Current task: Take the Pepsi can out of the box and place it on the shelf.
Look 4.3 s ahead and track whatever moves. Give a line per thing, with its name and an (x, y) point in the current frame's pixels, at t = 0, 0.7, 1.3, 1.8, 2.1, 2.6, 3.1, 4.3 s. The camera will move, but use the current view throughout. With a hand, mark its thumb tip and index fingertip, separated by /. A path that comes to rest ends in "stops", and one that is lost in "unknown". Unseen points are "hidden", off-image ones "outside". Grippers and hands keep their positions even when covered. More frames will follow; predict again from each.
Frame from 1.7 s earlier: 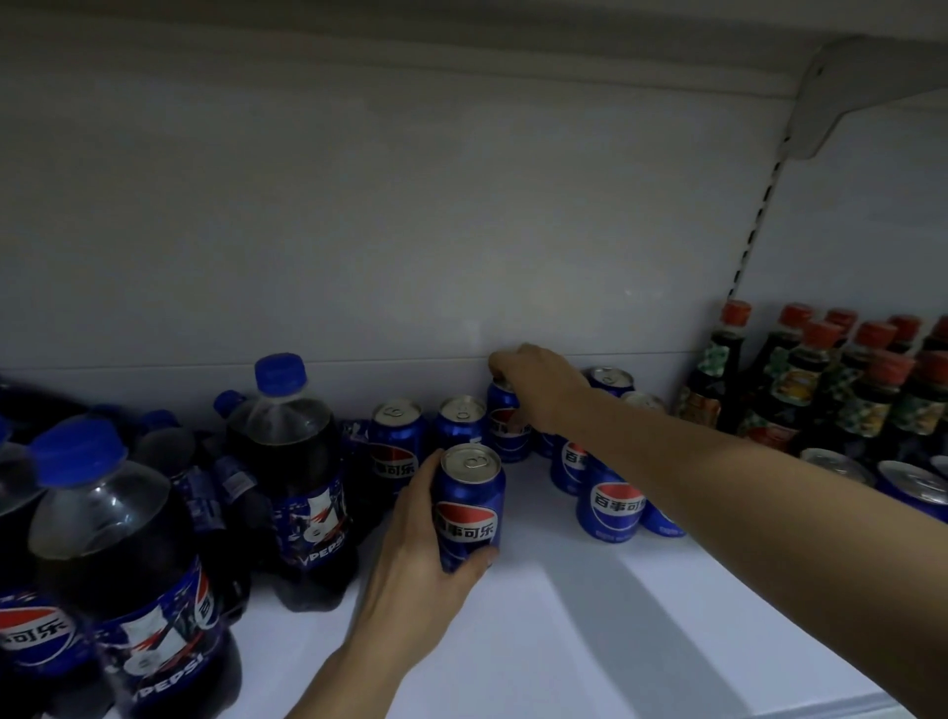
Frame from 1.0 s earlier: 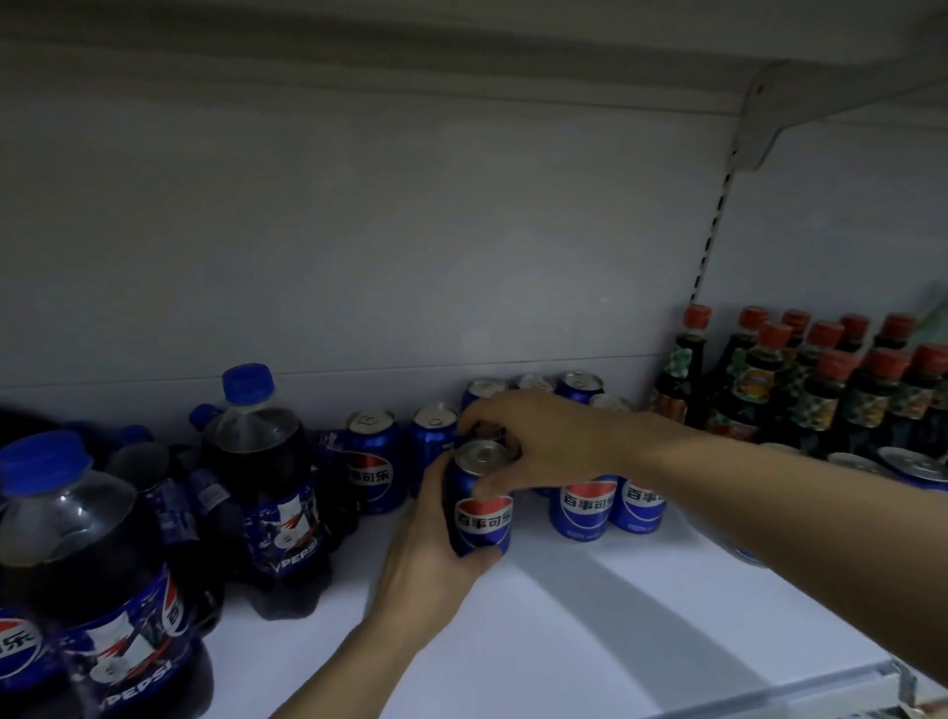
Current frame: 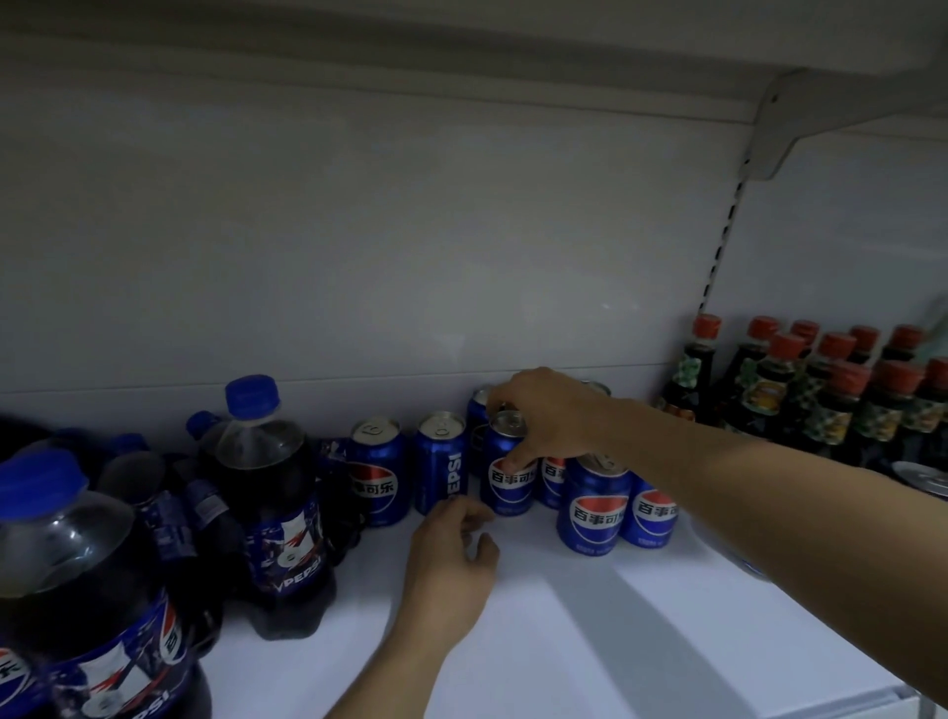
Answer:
blue Pepsi can: (441, 461) (441, 461) (467, 488) (518, 497) (529, 506) (536, 507) (543, 512) (533, 511)
blue Pepsi can: hidden hidden hidden (776, 553) (776, 553) (776, 553) (776, 553) (765, 514)
left hand: (483, 540)/(494, 517) (447, 530)/(461, 520) (515, 531)/(461, 465) (527, 549)/(501, 491) (522, 554)/(509, 497) (539, 559)/(516, 501) (556, 485)/(540, 440) (786, 578)/(725, 462)
right hand: (501, 468)/(493, 411) (437, 450)/(424, 396) (430, 472)/(453, 427) (506, 496)/(494, 442) (515, 510)/(506, 456) (529, 491)/(523, 459) (584, 460)/(571, 409) (719, 467)/(729, 432)

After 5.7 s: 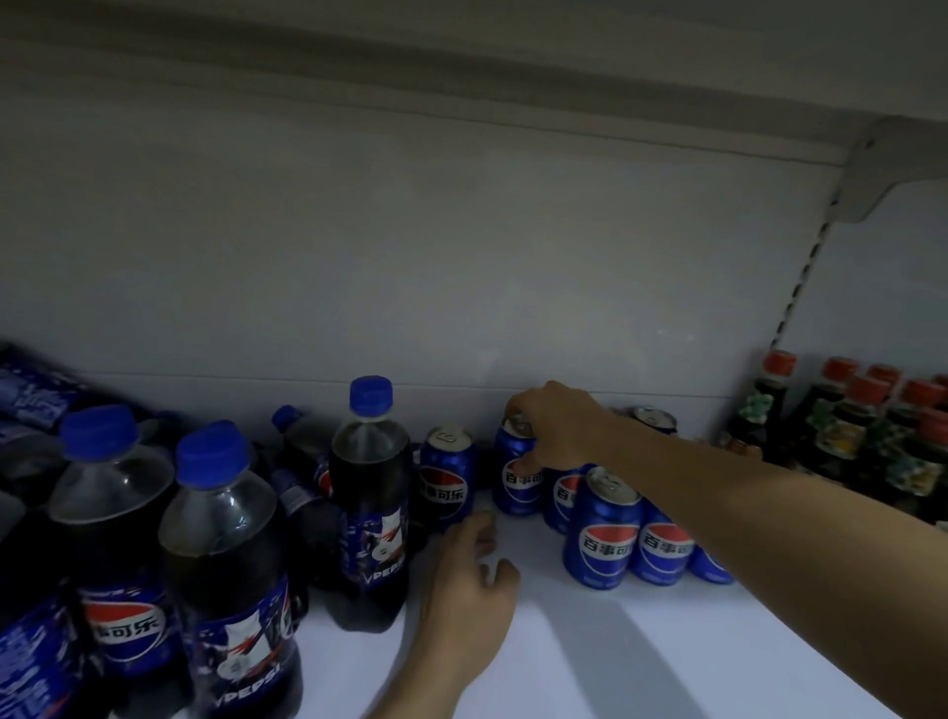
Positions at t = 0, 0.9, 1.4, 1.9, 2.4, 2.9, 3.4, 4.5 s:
blue Pepsi can: (446, 477) (446, 477) (446, 477) (449, 483) (514, 475) (523, 484) (520, 479) (524, 459)
blue Pepsi can: (517, 465) (510, 447) (515, 425) stops
left hand: (503, 566)/(501, 518) (512, 572)/(515, 526) (510, 569)/(513, 520) (493, 569)/(499, 526) (492, 571)/(507, 534) (514, 551)/(502, 509) (542, 522)/(501, 475) outside
right hand: (513, 468)/(515, 414) (502, 456)/(507, 405) (495, 382)/(501, 377) (438, 492)/(426, 437) (514, 486)/(485, 435) (519, 459)/(499, 415) (609, 443)/(602, 422) outside

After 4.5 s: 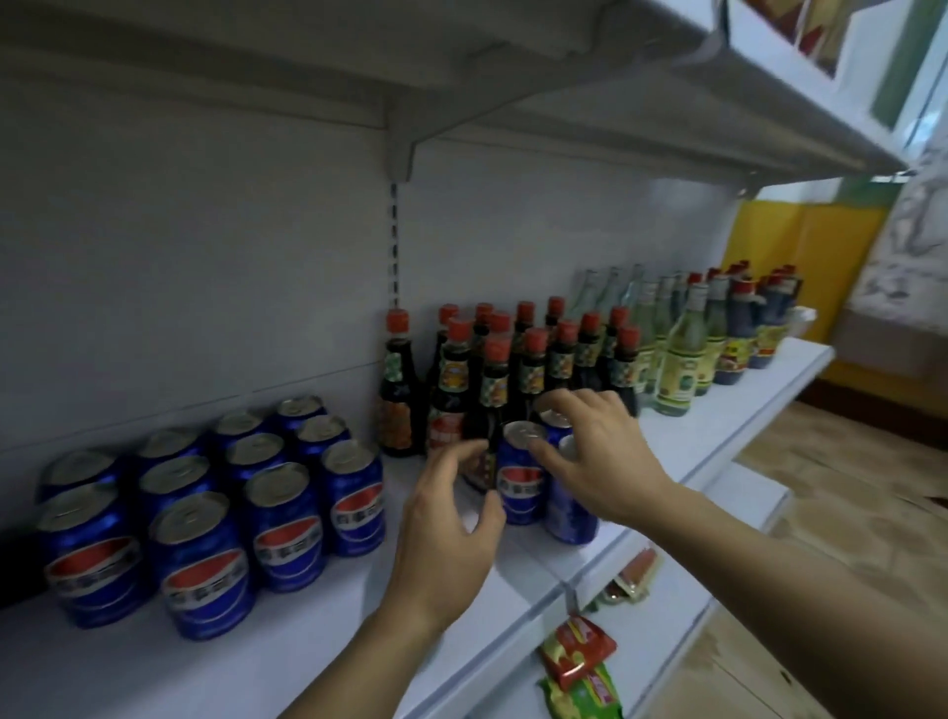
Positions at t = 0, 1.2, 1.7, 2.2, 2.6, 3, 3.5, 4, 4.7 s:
blue Pepsi can: (201, 566) (201, 566) (201, 566) (201, 566) (201, 566) (201, 566) (201, 566) (236, 558) (258, 538)
blue Pepsi can: (520, 473) (47, 593) (50, 619) (97, 603) (106, 598) stops
blue Pepsi can: (286, 528) (286, 528) (286, 528) (286, 528) (286, 528) (286, 528) (286, 528) (298, 526) (310, 524)
blue Pepsi can: (354, 498) (354, 498) (354, 498) (354, 498) (359, 495) (355, 496) (300, 512) stops
left hand: (497, 486)/(491, 440) (131, 606)/(21, 522) (128, 652)/(26, 569) (158, 641)/(47, 568) (174, 637)/(74, 565) (169, 639)/(71, 568) (164, 639)/(62, 570) stops
right hand: (530, 438)/(539, 404) outside (20, 622)/(8, 522) (300, 532)/(308, 501) (349, 529)/(370, 456) (339, 541)/(372, 459) (252, 546)/(289, 474) (190, 587)/(171, 493) (283, 549)/(233, 465)

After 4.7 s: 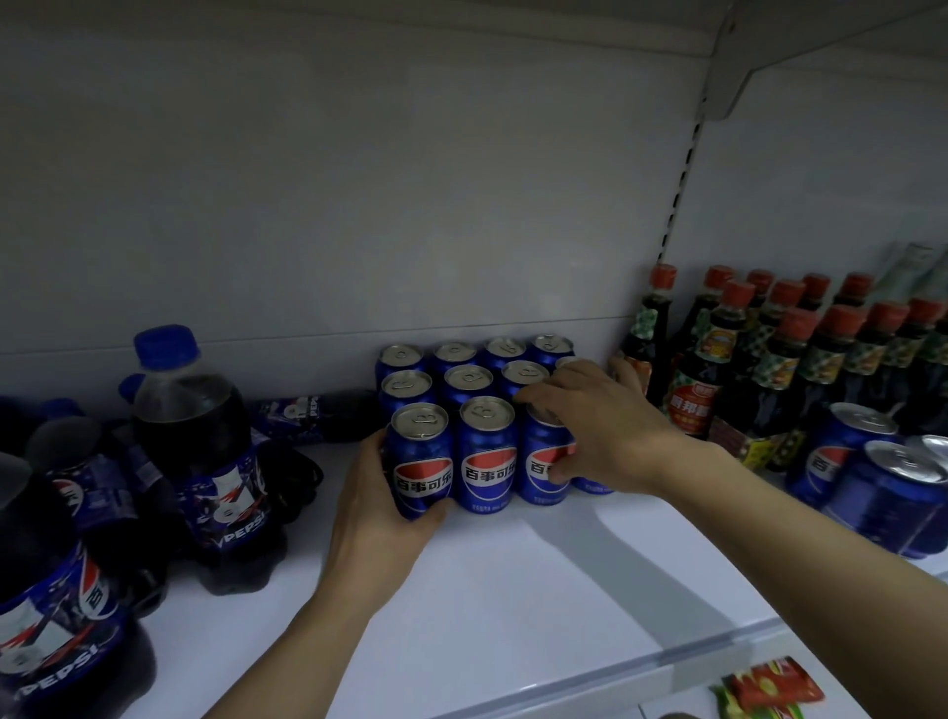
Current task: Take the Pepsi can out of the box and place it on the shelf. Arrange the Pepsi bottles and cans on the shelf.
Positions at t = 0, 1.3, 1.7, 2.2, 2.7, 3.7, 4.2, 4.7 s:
blue Pepsi can: (421, 460) (420, 460) (419, 459) (418, 460) (420, 460) (420, 483) stops
blue Pepsi can: (883, 498) (883, 498) (883, 498) (883, 498) (883, 498) (932, 504) (921, 492) (434, 403)
blue Pepsi can: (594, 471) (594, 471) (604, 443) (603, 441) (600, 451) stops
left hand: (456, 507)/(404, 428) (454, 506)/(403, 430) (453, 508)/(402, 430) (453, 508)/(403, 430) (452, 497)/(395, 420) outside/(867, 465) (872, 530)/(845, 440) (494, 469)/(439, 380)
right hand: (546, 465)/(513, 382) (539, 451)/(518, 380) (591, 409)/(579, 352) (600, 441)/(592, 374) (612, 442)/(622, 356) outside (862, 490)/(842, 381) (401, 398)/(418, 326)

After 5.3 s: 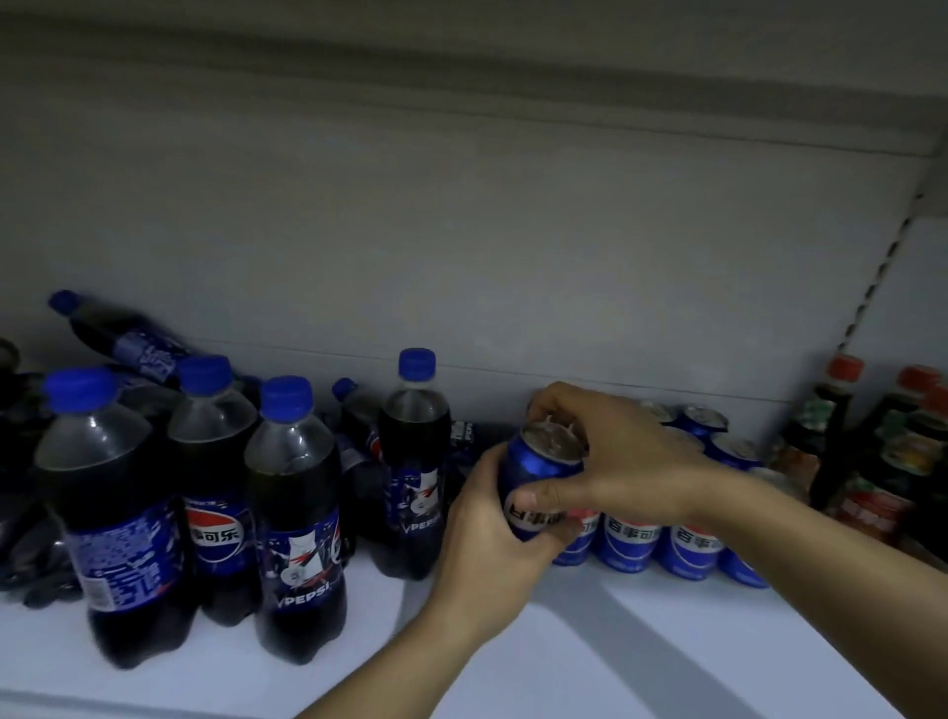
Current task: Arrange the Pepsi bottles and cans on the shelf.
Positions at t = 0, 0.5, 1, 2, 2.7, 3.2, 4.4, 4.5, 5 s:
blue Pepsi can: (539, 479) (506, 523) (500, 536) (500, 536) (500, 536) (500, 536) (500, 536) (500, 536) (510, 515)
Pepsi bottle with blue cap: (464, 440) (464, 440) (464, 440) hidden (512, 353) (579, 340) (387, 490) stops
left hand: (578, 524)/(538, 446) (528, 567)/(507, 496) (488, 587)/(485, 521) (447, 474)/(383, 423) (458, 468)/(394, 413) (495, 406)/(445, 338) (500, 569)/(461, 494) (521, 569)/(472, 485) (530, 547)/(490, 458)
right hand: (518, 497)/(532, 433) (492, 545)/(475, 480) (486, 433)/(479, 430) (451, 443)/(451, 428) (528, 373)/(537, 336) (580, 379)/(592, 348) (338, 400)/(377, 378) (357, 372)/(387, 369) (468, 400)/(480, 396)

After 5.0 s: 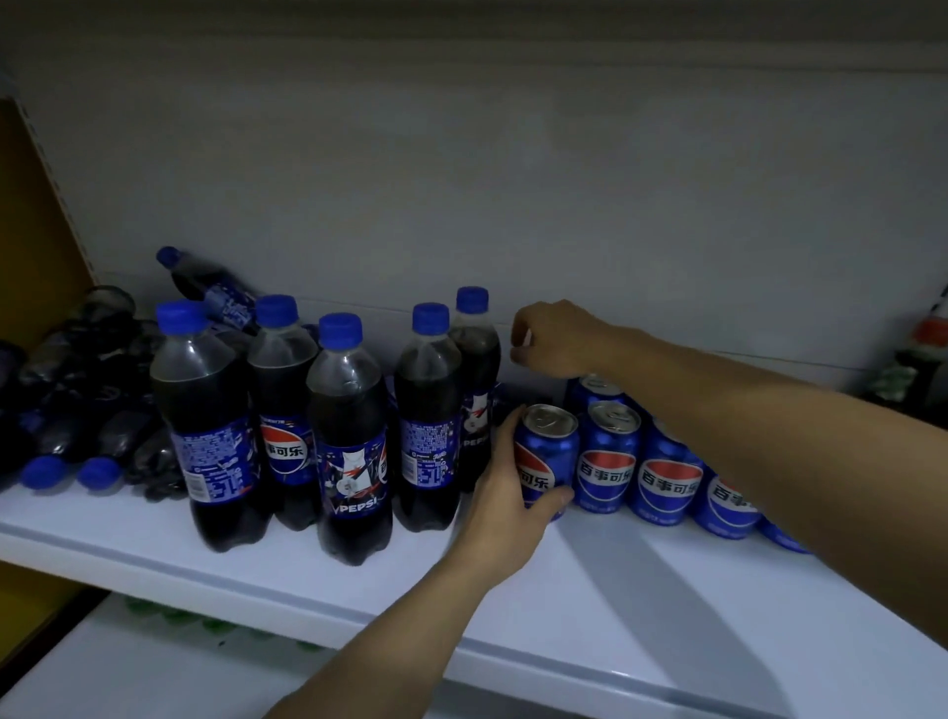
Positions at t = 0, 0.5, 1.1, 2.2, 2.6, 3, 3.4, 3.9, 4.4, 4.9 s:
blue Pepsi can: (544, 460) (539, 452) (535, 466) (535, 466) (535, 466) (535, 466) (535, 466) (542, 462) (546, 416) (541, 384)
Pepsi bottle with blue cap: hidden hidden (556, 262) outside (118, 440) (133, 439) (133, 439) (133, 439) (133, 439) hidden
left hand: (562, 491)/(527, 406) (558, 488)/(514, 407) (576, 298)/(523, 268) (3, 345)/outside (147, 433)/(112, 377) (31, 298)/outside (445, 247)/(439, 204) (535, 452)/(545, 406) (560, 451)/(517, 390) (546, 440)/(532, 391)
right hand: (510, 353)/(522, 350) (496, 403)/(505, 398) (574, 298)/(577, 287) outside (59, 340)/(119, 328) (40, 220)/(94, 226) (461, 212)/(462, 211) (521, 447)/(536, 421) (544, 422)/(525, 371) (541, 382)/(532, 345)

